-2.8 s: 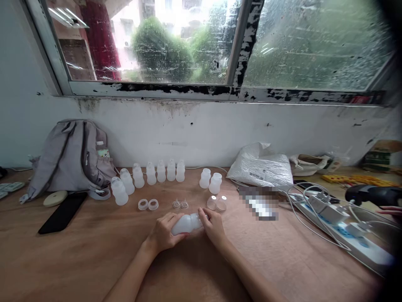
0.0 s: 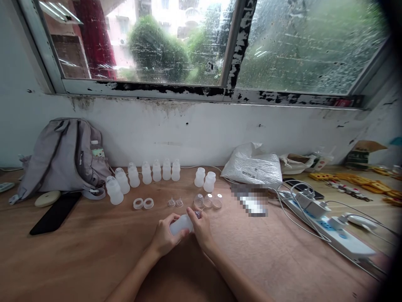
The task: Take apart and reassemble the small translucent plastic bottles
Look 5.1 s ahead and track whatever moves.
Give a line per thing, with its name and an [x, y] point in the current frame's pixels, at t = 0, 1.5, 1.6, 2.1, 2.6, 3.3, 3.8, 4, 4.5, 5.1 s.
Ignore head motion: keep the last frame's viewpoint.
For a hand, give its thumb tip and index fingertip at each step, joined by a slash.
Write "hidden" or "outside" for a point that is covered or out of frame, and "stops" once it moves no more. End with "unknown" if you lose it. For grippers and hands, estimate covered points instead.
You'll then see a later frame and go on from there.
translucent bottle body: [180, 225] [169, 227] [167, 226] [173, 231] [174, 230] [173, 230] [171, 218] [160, 207] [166, 207] [185, 173]
white screw collar ring: [192, 219] [180, 208] [178, 205] [186, 215] [187, 215] [186, 215] [191, 207] [188, 213] [186, 219] [186, 219]
clear silicone nipple: [199, 215] [184, 201] [183, 197] [191, 209] [192, 209] [191, 210] [196, 206] [192, 213] [186, 216] [186, 216]
left hand: [188, 230]/[184, 223] [169, 213]/[180, 220] [167, 212]/[179, 218] [177, 219]/[181, 224] [177, 219]/[182, 224] [176, 218]/[182, 224] [167, 211]/[177, 215] [160, 208]/[166, 203] [168, 210]/[167, 202] [166, 210]/[161, 200]
right hand: [189, 209]/[194, 219] [187, 211]/[189, 212] [189, 209]/[190, 211] [194, 205]/[195, 211] [193, 204]/[194, 210] [194, 204]/[193, 208] [199, 203]/[197, 202] [193, 207]/[192, 207] [188, 207]/[186, 203] [190, 169]/[189, 170]

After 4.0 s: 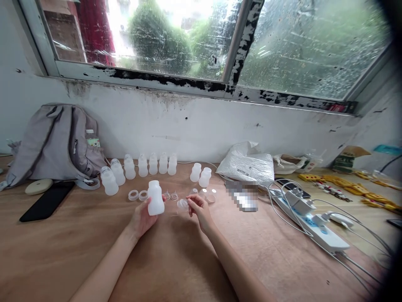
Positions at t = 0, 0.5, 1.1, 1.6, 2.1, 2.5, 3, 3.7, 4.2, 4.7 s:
translucent bottle body: [155, 199] [161, 199] [182, 168] [186, 169] stops
white screw collar ring: [182, 206] [181, 211] [181, 211] [181, 211] [181, 211] [175, 212] [167, 210] [167, 211] [164, 203] [157, 197]
clear silicone nipple: [187, 206] [181, 209] [181, 209] [181, 209] [181, 209] [176, 209] [168, 207] [171, 209] [178, 207] [183, 197]
left hand: [155, 199]/[162, 195] [163, 202]/[162, 195] [161, 202]/[157, 192] [163, 205]/[164, 199] [162, 205]/[163, 198] [159, 208]/[163, 198] [161, 206]/[168, 202] [172, 212]/[172, 207] [164, 208]/[165, 202] [155, 203]/[158, 197]
right hand: [188, 200]/[187, 200] [183, 199]/[182, 195] [187, 164]/[186, 164] [186, 165]/[186, 166] [182, 169]/[182, 170] [173, 208]/[174, 209] [169, 203]/[172, 208] [172, 200]/[174, 207] [180, 195]/[179, 194] [186, 197]/[181, 195]

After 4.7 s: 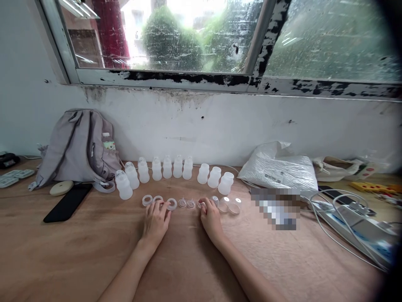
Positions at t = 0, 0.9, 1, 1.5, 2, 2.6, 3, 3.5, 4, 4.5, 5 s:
translucent bottle body: [187, 170] [187, 170] [187, 170] [187, 170] [187, 170] [186, 173] [186, 220] [193, 238] [174, 215] [171, 210] [187, 228]
clear dome bottle cap: [188, 159] [188, 159] [188, 159] [188, 159] [188, 159] [191, 162] [209, 221] [220, 234] [243, 212] [241, 220] [245, 223]
white screw collar ring: [188, 163] [188, 163] [188, 163] [188, 163] [188, 163] [189, 166] [203, 220] [213, 235] [185, 200] [181, 195] [205, 225]
clear silicone nipple: hidden hidden hidden hidden hidden hidden hidden hidden [190, 193] [186, 187] [212, 225]
left hand: [170, 212]/[173, 205] [169, 213]/[170, 203] [168, 213]/[170, 203] [169, 214]/[171, 204] [169, 213]/[172, 204] [168, 212]/[172, 202] [187, 230]/[181, 209] [200, 252]/[194, 235] [175, 214]/[178, 220] [169, 208]/[172, 206] [192, 238]/[188, 219]
right hand: [204, 206]/[198, 204] [202, 208]/[197, 199] [202, 208]/[198, 197] [200, 206]/[199, 196] [201, 194]/[197, 186] [188, 167]/[188, 160] [211, 214]/[209, 215] [221, 220]/[222, 237] [241, 207]/[243, 208] [242, 215]/[246, 207] [210, 220]/[205, 221]

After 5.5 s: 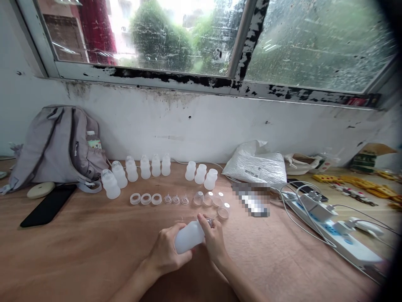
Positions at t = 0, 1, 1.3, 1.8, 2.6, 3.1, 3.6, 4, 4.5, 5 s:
translucent bottle body: [188, 237] [178, 225] [182, 224] [174, 218] [166, 207] [168, 210] [176, 169] [179, 168] stops
white screw collar ring: [203, 226] [193, 214] [197, 216] [190, 215] [188, 225] [177, 226] [177, 226] [176, 225] [167, 215] [163, 217]
clear silicone nipple: [209, 222] [199, 210] [202, 214] [196, 215] [190, 222] [177, 224] [177, 224] [177, 223] [168, 214] [167, 215]
left hand: [191, 252]/[191, 232] [184, 238]/[183, 225] [179, 233]/[184, 215] [167, 225]/[171, 212] [163, 213]/[162, 201] [166, 218]/[164, 205] [167, 213]/[159, 198] [181, 237]/[178, 218] [170, 221]/[168, 210] [163, 222]/[168, 209]
right hand: [199, 215]/[204, 230] [206, 208]/[203, 213] [205, 207]/[206, 213] [199, 212]/[199, 211] [192, 221]/[190, 216] [185, 207]/[183, 203] [181, 166]/[181, 167] [181, 162]/[179, 163] [181, 163]/[179, 162] [167, 216]/[167, 212]

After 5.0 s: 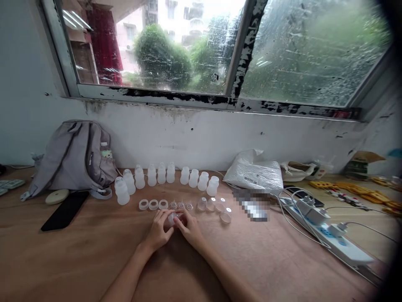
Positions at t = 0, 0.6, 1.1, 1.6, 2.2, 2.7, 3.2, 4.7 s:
translucent bottle body: [170, 175] [170, 175] [170, 175] [170, 175] [170, 175] [170, 175] [170, 175] [170, 227]
clear dome bottle cap: [171, 164] [171, 164] [171, 164] [171, 164] [171, 164] [171, 164] [171, 164] [194, 224]
white screw collar ring: [171, 220] [171, 225] [157, 217] [132, 204] stops
white collar ring with nipple: [171, 168] [171, 168] [171, 168] [171, 168] [171, 168] [171, 168] [171, 168] [186, 224]
left hand: [172, 225]/[176, 212] [174, 232]/[175, 220] [157, 223]/[157, 212] [135, 206]/[130, 200] [135, 209]/[133, 200] [134, 211]/[136, 203] [136, 209]/[138, 207] [168, 242]/[164, 215]
right hand: [175, 219]/[175, 216] [179, 224]/[174, 223] [178, 220]/[173, 216] [178, 217]/[176, 208] [177, 213]/[174, 211] [176, 213]/[175, 211] [185, 207]/[182, 206] [193, 221]/[192, 219]

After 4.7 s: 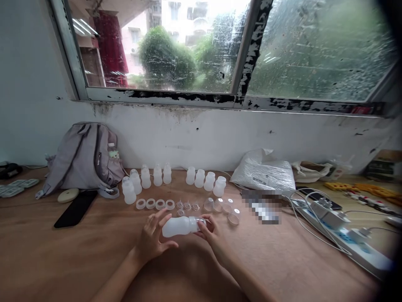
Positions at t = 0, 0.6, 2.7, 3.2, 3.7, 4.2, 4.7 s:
translucent bottle body: [177, 226] [178, 233] [190, 245] [180, 237] [179, 235] [189, 245] [185, 250]
clear dome bottle cap: [202, 224] [202, 227] [212, 236] [226, 212] [225, 215] stops
white collar ring with nipple: [193, 224] [195, 228] [206, 235] [197, 228] [194, 225] [207, 234] [205, 238]
left hand: [175, 242]/[171, 215] [181, 243]/[177, 228] [186, 252]/[190, 235] [178, 243]/[179, 226] [179, 242]/[178, 225] [192, 255]/[188, 241] [186, 240]/[190, 256]
right hand: [200, 221]/[199, 219] [200, 223]/[194, 219] [208, 219]/[211, 235] [218, 210]/[222, 206] [222, 208]/[223, 203] [200, 227]/[204, 238] [200, 238]/[199, 238]

